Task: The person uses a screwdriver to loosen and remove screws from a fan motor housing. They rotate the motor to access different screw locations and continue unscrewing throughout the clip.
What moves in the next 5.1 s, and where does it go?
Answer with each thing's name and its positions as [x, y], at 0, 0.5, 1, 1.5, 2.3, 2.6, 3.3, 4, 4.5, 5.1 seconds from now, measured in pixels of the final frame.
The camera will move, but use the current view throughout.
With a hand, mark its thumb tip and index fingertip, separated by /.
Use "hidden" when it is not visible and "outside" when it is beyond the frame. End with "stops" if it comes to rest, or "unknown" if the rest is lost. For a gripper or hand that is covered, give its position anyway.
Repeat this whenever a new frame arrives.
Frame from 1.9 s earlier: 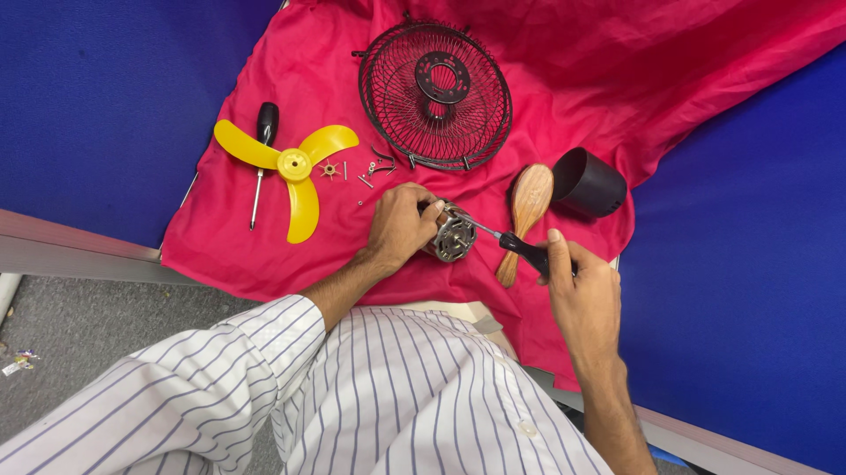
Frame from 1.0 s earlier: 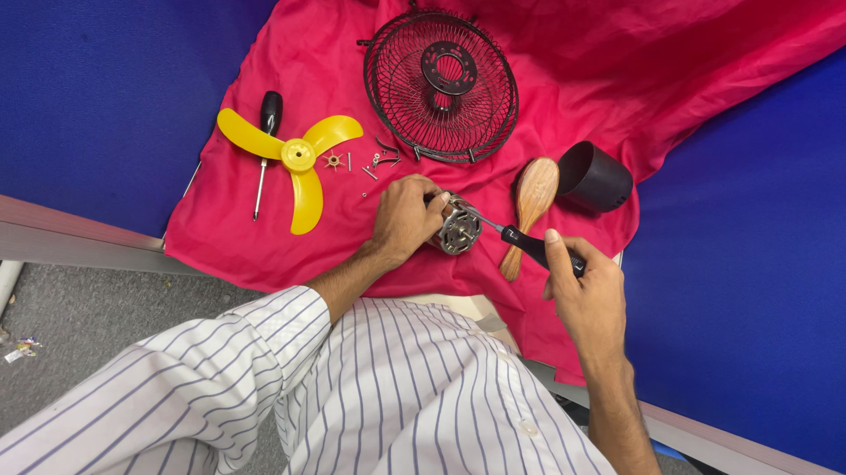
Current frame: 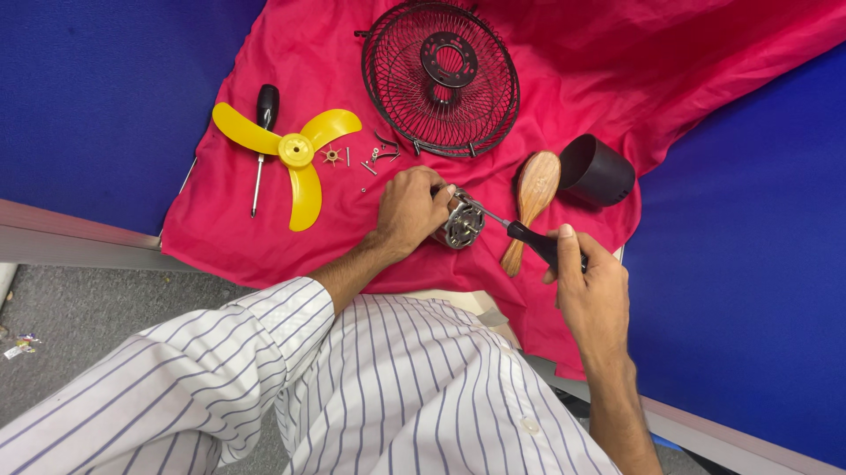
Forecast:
right hand: [561, 240]/[551, 246] [556, 243]/[552, 249] [549, 242]/[556, 234] [549, 245]/[551, 238] [557, 246]/[549, 254] [537, 251]/[546, 231] [547, 243]/[549, 233] [543, 246]/[549, 229] [551, 236]/[551, 234] [558, 240]/[548, 251]

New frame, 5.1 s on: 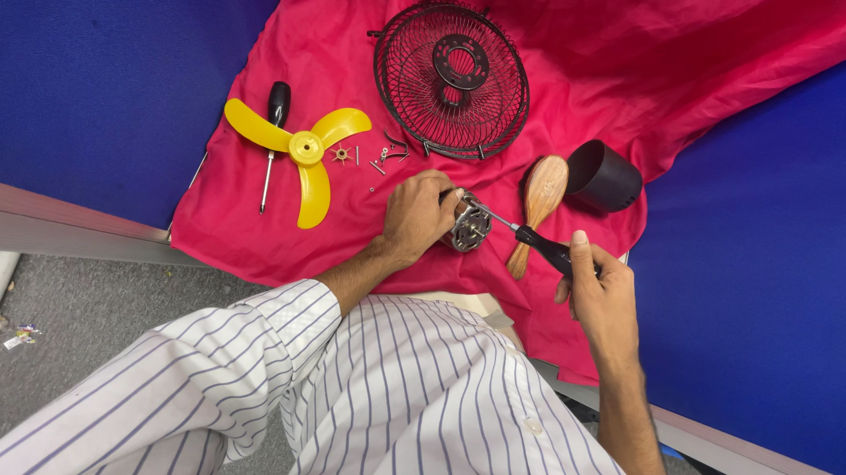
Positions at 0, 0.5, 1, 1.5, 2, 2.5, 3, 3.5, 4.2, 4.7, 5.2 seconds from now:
right hand: [568, 246]/[558, 257] [558, 252]/[559, 244] [559, 247]/[560, 235] [560, 246]/[565, 239] [550, 261]/[561, 236] [552, 258]/[560, 232] [560, 245]/[562, 233] [562, 244]/[557, 241] [555, 251]/[560, 234] [559, 244]/[559, 238] [562, 244]/[563, 237]

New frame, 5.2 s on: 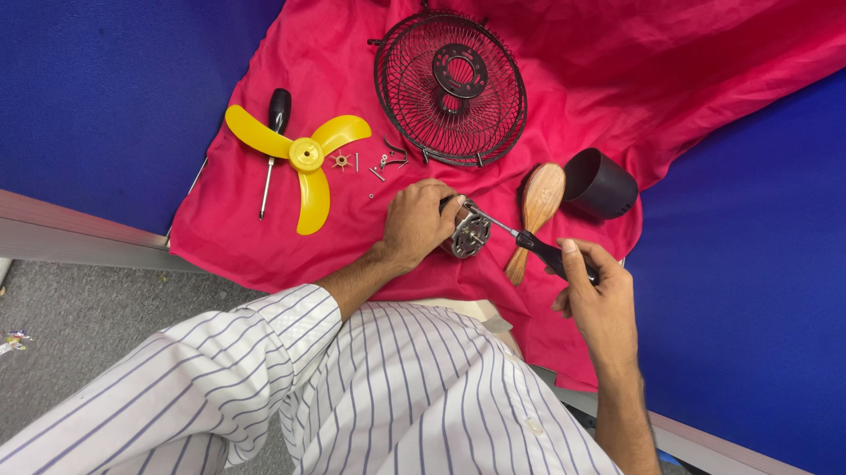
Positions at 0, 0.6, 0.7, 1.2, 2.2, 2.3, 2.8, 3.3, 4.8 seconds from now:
right hand: [560, 250]/[560, 243] [549, 265]/[557, 239] [552, 261]/[557, 241] [564, 255]/[565, 244] [558, 255]/[565, 236] [549, 262]/[558, 235] [546, 261]/[555, 241] [542, 268]/[554, 240] [558, 258]/[564, 245]

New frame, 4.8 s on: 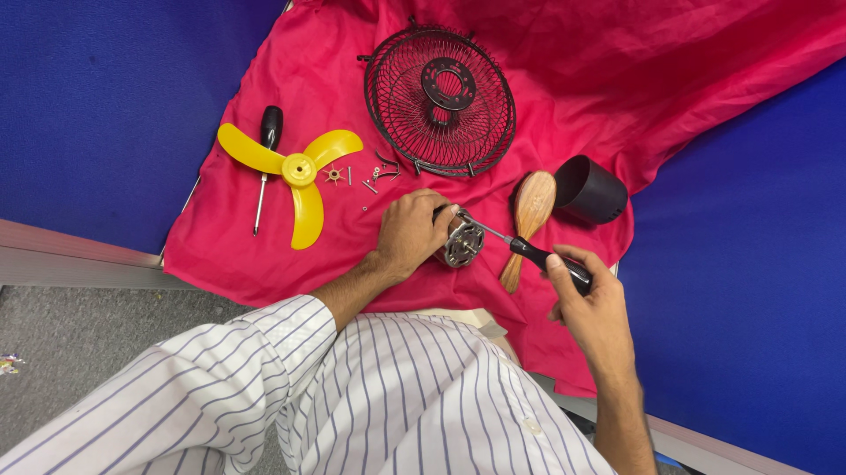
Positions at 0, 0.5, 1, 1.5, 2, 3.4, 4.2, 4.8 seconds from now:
left hand: [454, 208]/[447, 206] [455, 208]/[447, 206] [455, 208]/[446, 206] [456, 208]/[447, 205] [456, 206]/[447, 204] [453, 208]/[447, 203] [447, 210]/[441, 205] [466, 227]/[437, 206]
right hand: [548, 265]/[554, 252] [542, 268]/[552, 245] [540, 267]/[546, 249] [530, 278]/[540, 256] [542, 257]/[538, 256] [520, 269]/[515, 238] [514, 257]/[508, 243] [530, 264]/[517, 234]

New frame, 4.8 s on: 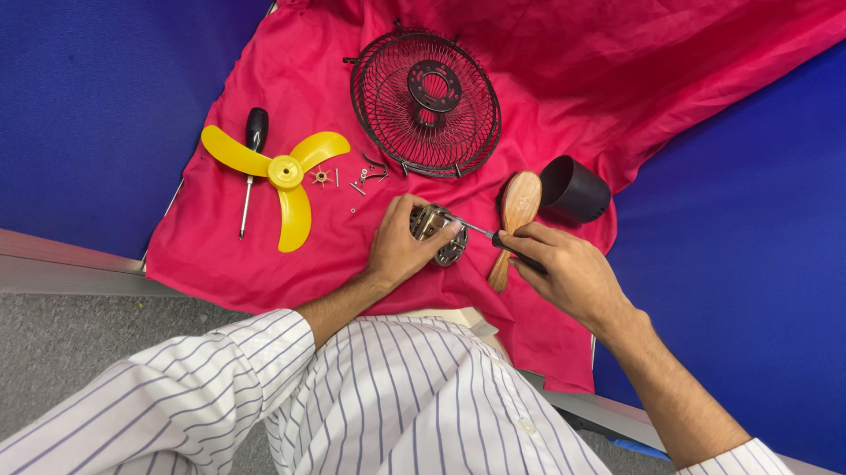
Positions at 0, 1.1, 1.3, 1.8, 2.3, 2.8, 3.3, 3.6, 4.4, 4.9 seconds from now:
black-handled screwdriver: [504, 241] [501, 250] [499, 248] [498, 247] [502, 263] [504, 243] [481, 228] stops
left hand: [453, 230]/[424, 210] [449, 245]/[427, 211] [449, 245]/[427, 210] [450, 244]/[427, 210] [451, 252]/[431, 215] [458, 253]/[441, 200] [455, 275]/[451, 219] [452, 267]/[438, 201] [433, 241]/[431, 214] [437, 228]/[425, 212]
right hand: [517, 267]/[503, 237] [504, 258]/[503, 242] [504, 258]/[506, 242] [505, 253]/[498, 251] [513, 259]/[501, 273] [496, 261]/[500, 243] [460, 247]/[470, 232] [461, 244]/[467, 235] [469, 238]/[463, 241] [467, 235]/[465, 236]

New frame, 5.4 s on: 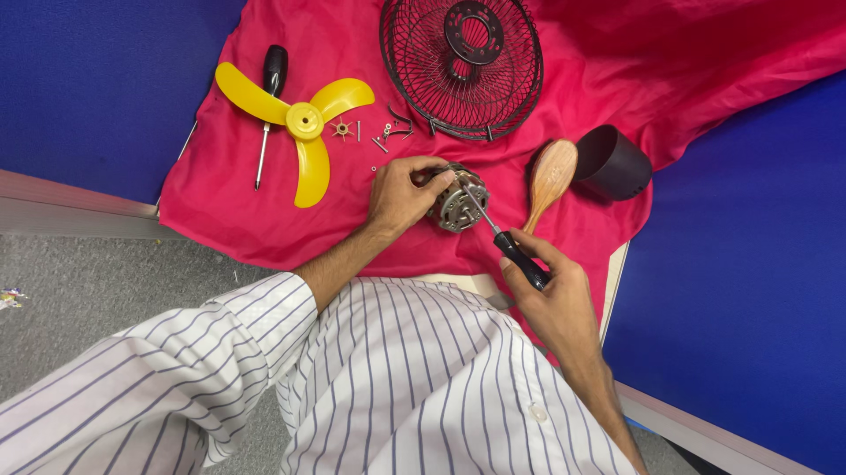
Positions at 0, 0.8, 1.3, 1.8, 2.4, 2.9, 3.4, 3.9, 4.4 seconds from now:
black-handled screwdriver: [505, 243] [503, 228] [504, 228] [506, 230] [513, 221] [519, 215] stops
right hand: [506, 265]/[514, 236] [503, 254]/[506, 222] [506, 260]/[521, 208] [532, 240]/[548, 220] [552, 246]/[554, 234] [553, 244]/[559, 225] [556, 236]/[562, 217] [535, 245]/[555, 210] [533, 237]/[550, 212]

